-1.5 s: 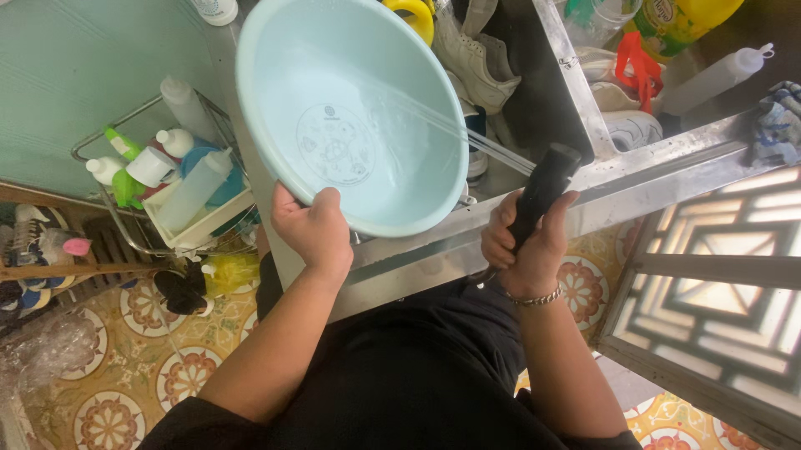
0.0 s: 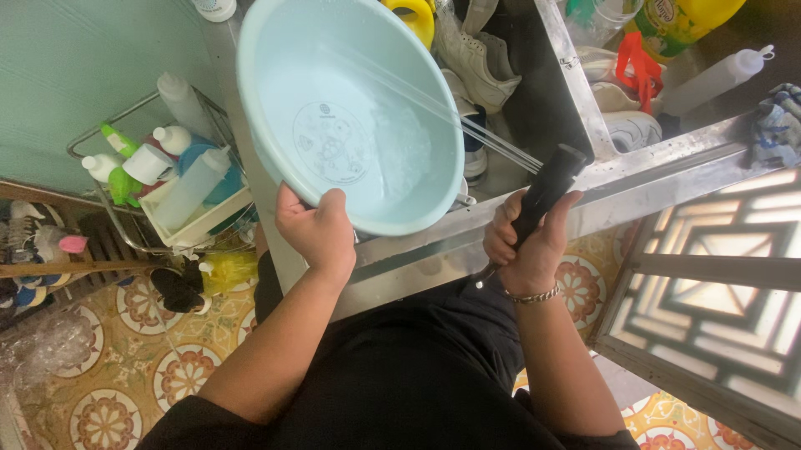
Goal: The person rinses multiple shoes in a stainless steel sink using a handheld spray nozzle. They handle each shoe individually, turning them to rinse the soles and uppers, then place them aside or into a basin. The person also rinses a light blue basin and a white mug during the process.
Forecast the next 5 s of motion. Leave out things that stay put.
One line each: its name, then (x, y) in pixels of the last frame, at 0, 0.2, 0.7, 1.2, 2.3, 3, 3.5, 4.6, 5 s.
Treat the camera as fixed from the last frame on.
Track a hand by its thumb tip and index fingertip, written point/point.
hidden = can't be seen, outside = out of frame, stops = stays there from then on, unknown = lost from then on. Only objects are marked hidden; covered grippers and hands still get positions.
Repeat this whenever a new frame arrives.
light blue plastic basin: (349, 115) (351, 116) (348, 117) (348, 114) (349, 114) (349, 114) (340, 111) (236, 115) outside
black spray nozzle: (544, 194) (534, 191) (465, 217) (536, 191) (510, 206) (467, 193) (502, 197) (504, 200) (514, 188)
left hand: (334, 193)/(322, 168) (336, 191)/(323, 167) (338, 194)/(326, 169) (337, 192)/(326, 169) (341, 194)/(329, 173) (338, 194)/(326, 171) (342, 180)/(338, 183) (152, 201)/(134, 189) outside
right hand: (583, 193)/(514, 216) (565, 187)/(507, 212) (485, 194)/(469, 245) (572, 190)/(510, 221) (547, 191)/(492, 232) (478, 194)/(467, 230) (513, 196)/(486, 223) (516, 190)/(492, 218) (540, 186)/(508, 216)

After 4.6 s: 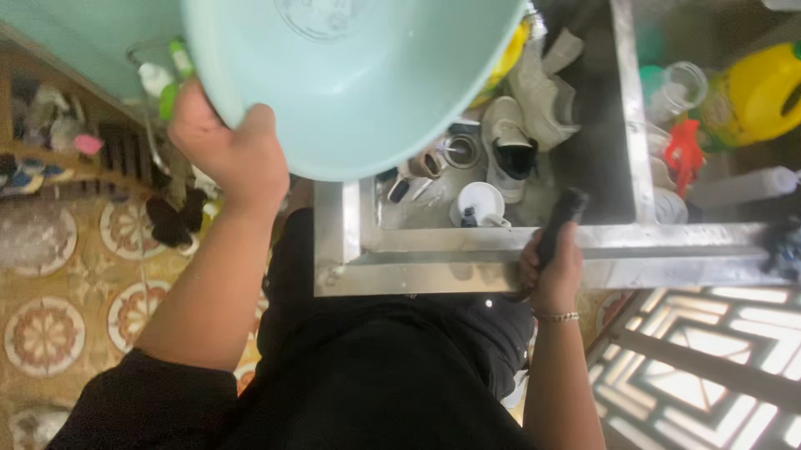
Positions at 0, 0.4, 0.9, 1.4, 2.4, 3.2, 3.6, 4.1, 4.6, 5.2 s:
light blue plastic basin: (350, 56) (14, 249) (116, 336) (183, 342) (221, 292) stops
black spray nozzle: (558, 228) (566, 220) hidden hidden (587, 254) (509, 230) (513, 230) (521, 223) (518, 223) (508, 220)
beige knit sneaker: hidden (368, 119) (368, 119) (368, 119) (415, 114) (440, 174) (433, 166) (439, 171) (444, 171) (452, 157)
left hand: (253, 109)/(243, 91) outside (83, 425)/(61, 422) (181, 382)/(181, 387) (442, 184)/(437, 166) (416, 218)/(419, 208) (416, 220)/(414, 211) (428, 186)/(431, 162) (433, 174)/(437, 167) (450, 159)/(446, 156)
right hand: (576, 222)/(539, 240) (594, 226)/(549, 245) (578, 219)/(537, 238) (578, 223)/(539, 245) (622, 261)/(558, 261) (522, 230)/(495, 255) (528, 229)/(494, 248) (536, 224)/(499, 245) (530, 225)/(498, 246) (518, 221)/(494, 244)

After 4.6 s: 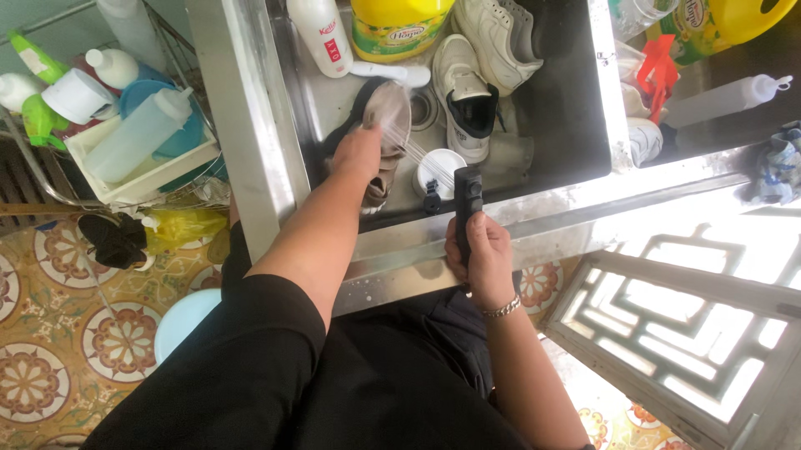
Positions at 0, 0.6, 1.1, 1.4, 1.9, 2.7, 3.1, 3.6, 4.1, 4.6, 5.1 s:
black spray nozzle: (468, 210) (457, 207) (464, 204) (475, 205) (480, 201) (459, 200) (463, 202) (477, 199) (482, 209) (476, 211) (487, 213)
beige knit sneaker: (387, 135) (392, 118) (395, 118) (396, 117) (395, 117) (394, 118) (398, 116) (400, 90) (443, 54) outside (88, 98)
left hand: (374, 145)/(377, 136) (388, 125)/(384, 120) (388, 123)/(383, 119) (388, 123)/(381, 119) (384, 121)/(381, 120) (375, 130)/(361, 107) (399, 119)/(367, 102) (384, 104)/(374, 79) (393, 69)/(424, 37) outside outside
right hand: (481, 213)/(451, 238) (468, 207)/(447, 234) (477, 205)/(452, 234) (490, 207)/(458, 234) (496, 206)/(461, 232) (471, 200)/(451, 230) (475, 203)/(455, 233) (487, 200)/(462, 227) (498, 205)/(466, 240) (490, 208)/(459, 240) (508, 204)/(472, 236)

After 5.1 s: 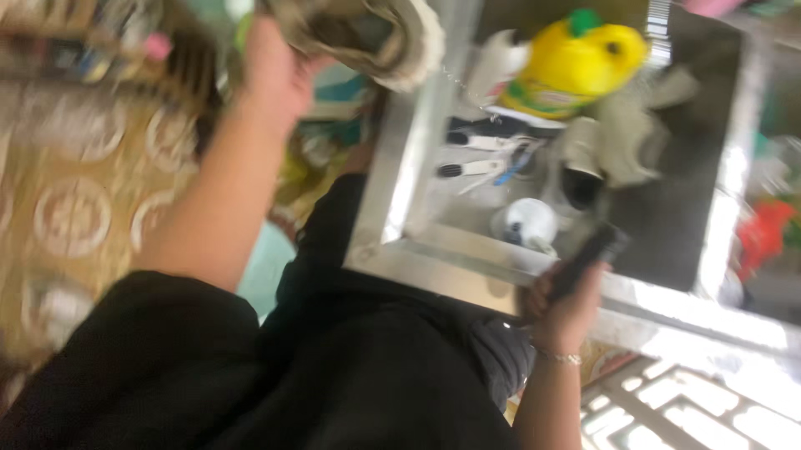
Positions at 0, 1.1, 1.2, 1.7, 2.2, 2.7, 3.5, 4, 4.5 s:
black spray nozzle: (581, 265) (651, 312) (690, 342) (778, 371) (773, 369) (778, 367) (651, 312) (607, 294) (614, 298)
beige knit sneaker: (357, 35) (290, 232) hidden hidden hidden hidden hidden hidden hidden
beige knit sneaker: (733, 259) (733, 259) (733, 259) (733, 259) (750, 269) outside (525, 211) (477, 195) (471, 201)
left hand: (271, 5)/outside (294, 147)/(294, 137) (405, 147)/(408, 143) (774, 278)/(790, 266) (726, 274)/(731, 232) outside (461, 272)/(490, 215) (446, 245)/(460, 203) (478, 215)/(468, 202)
right hand: (605, 265)/(556, 279) (686, 329)/(619, 312) (732, 354)/(661, 329) outside/(746, 356) (794, 392)/(740, 357) (797, 387)/(744, 352) (685, 318)/(619, 305) (631, 295)/(580, 298) (636, 303)/(582, 300)

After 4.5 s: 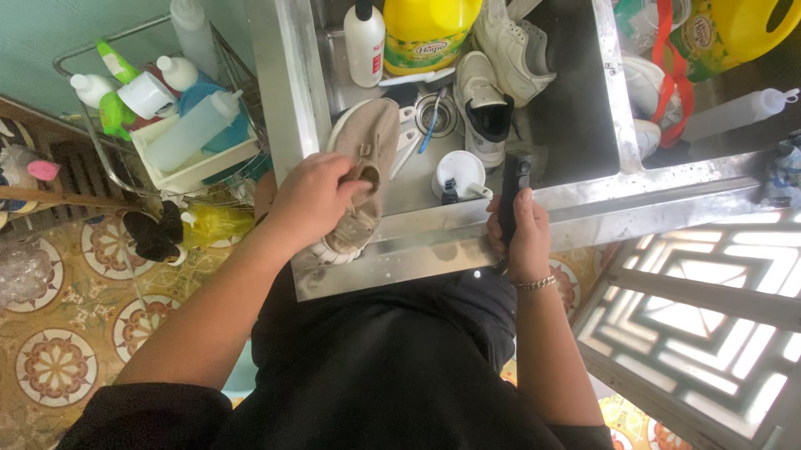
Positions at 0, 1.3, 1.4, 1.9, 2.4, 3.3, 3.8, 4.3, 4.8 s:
black spray nozzle: (513, 195) (487, 188) (487, 187) (513, 190) (509, 181) (508, 181) (493, 185) (494, 184) (515, 184)
beige knit sneaker: (359, 175) (396, 139) (397, 134) (401, 149) (420, 133) (420, 133) (404, 135) (408, 141) (427, 140)
left hand: (365, 185)/(352, 178) (404, 149)/(408, 139) (402, 153)/(405, 147) (441, 92)/(451, 73) outside (433, 24)/outside (403, 104)/(398, 75) (418, 107)/(398, 82) (415, 113)/(423, 78)
right hand: (528, 190)/(493, 210) (501, 185)/(473, 213) (501, 185)/(473, 211) (522, 193)/(494, 212) (516, 190)/(495, 203) (514, 189)/(493, 207) (501, 188)/(487, 214) (503, 186)/(490, 214) (531, 187)/(498, 209)

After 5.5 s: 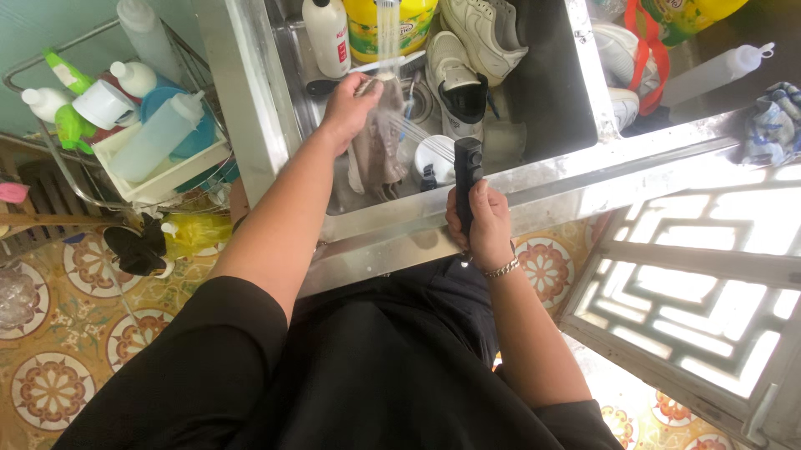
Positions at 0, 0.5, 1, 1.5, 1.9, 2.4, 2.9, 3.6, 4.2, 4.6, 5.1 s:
black spray nozzle: (468, 181) (462, 174) (476, 167) (480, 162) (485, 164) (457, 187) (430, 183) (434, 184) (431, 186) (429, 188) (425, 192)
beige knit sneaker: (377, 138) (372, 138) (365, 91) (353, 85) (384, 115) (382, 165) (377, 154) (379, 150) (379, 149) (379, 146) (379, 141)
left hand: (380, 85)/(377, 87) (347, 110)/(352, 72) (354, 74)/(329, 42) (399, 150)/(386, 133) (379, 123)/(379, 112) (393, 201)/(416, 177) (385, 205)/(415, 177) (379, 205)/(413, 181) (376, 206)/(411, 182) (377, 207)/(413, 179) (383, 205)/(411, 182)
right hand: (485, 180)/(453, 207) (475, 173)/(450, 202) (492, 164)/(460, 197) (495, 162)/(464, 189) (502, 162)/(468, 195) (477, 175)/(452, 218) (445, 174)/(432, 218) (448, 174)/(434, 220) (446, 174)/(432, 222) (445, 177)/(433, 221) (438, 183)/(435, 229)

